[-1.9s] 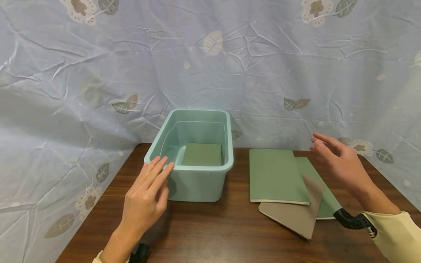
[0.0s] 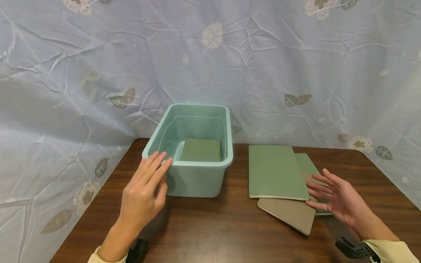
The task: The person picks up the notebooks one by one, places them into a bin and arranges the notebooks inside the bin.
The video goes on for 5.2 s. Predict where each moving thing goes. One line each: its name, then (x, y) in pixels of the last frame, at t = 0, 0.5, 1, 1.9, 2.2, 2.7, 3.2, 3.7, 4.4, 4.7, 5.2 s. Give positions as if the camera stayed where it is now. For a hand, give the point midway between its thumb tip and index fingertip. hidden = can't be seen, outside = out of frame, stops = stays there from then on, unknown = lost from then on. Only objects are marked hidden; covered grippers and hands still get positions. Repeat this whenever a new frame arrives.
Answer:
green notebook: (276, 171) (276, 171) (275, 171) (275, 172) (275, 172) (273, 169) (272, 157) (286, 130) (282, 104) (276, 98) (265, 94)
right hand: (306, 171) (300, 170) (289, 178) (288, 182) (288, 179) (289, 171) (289, 157) (305, 132) (302, 106) (297, 101) (284, 99)

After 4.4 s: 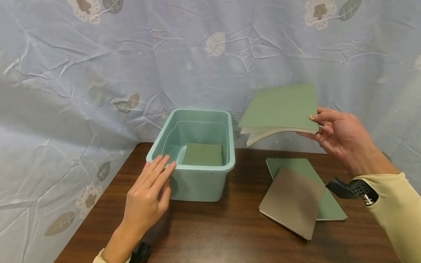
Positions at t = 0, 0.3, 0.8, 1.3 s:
green notebook: (283, 110) (277, 103) (267, 100) (245, 100)
right hand: (302, 112) (298, 107) (285, 104) (260, 104)

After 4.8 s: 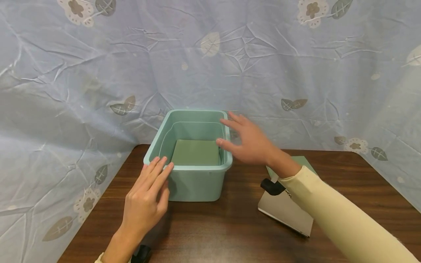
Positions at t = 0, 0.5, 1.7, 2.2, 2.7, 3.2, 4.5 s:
right hand: (213, 131) (223, 138) (270, 150) (288, 154) (296, 155) (299, 159) (297, 201)

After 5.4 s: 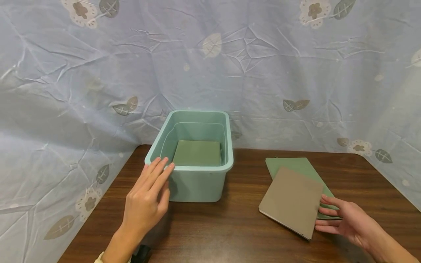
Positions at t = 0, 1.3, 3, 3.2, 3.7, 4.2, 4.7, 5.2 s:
brown notebook: (292, 202) (294, 198) (300, 164) (300, 155) (300, 138) (298, 130) (293, 124) (282, 121)
right hand: (311, 194) (302, 197) (312, 160) (312, 151) (313, 137) (311, 130) (306, 125) (293, 121)

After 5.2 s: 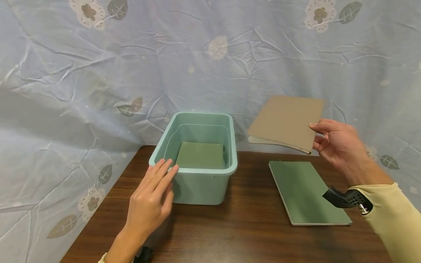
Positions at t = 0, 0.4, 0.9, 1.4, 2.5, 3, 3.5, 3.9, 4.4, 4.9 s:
brown notebook: (288, 122) (268, 120) (236, 119) (217, 118) (204, 124) (204, 156) stops
right hand: (298, 123) (278, 119) (247, 120) (227, 119) (214, 120) (220, 117) (222, 118) (225, 121) (237, 134) (241, 143)

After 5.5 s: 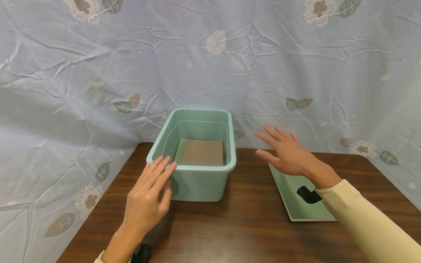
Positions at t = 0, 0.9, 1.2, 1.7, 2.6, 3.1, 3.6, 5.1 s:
right hand: (248, 143) (287, 150) (302, 150) (311, 150) (333, 149) (332, 161) (329, 169) (317, 191)

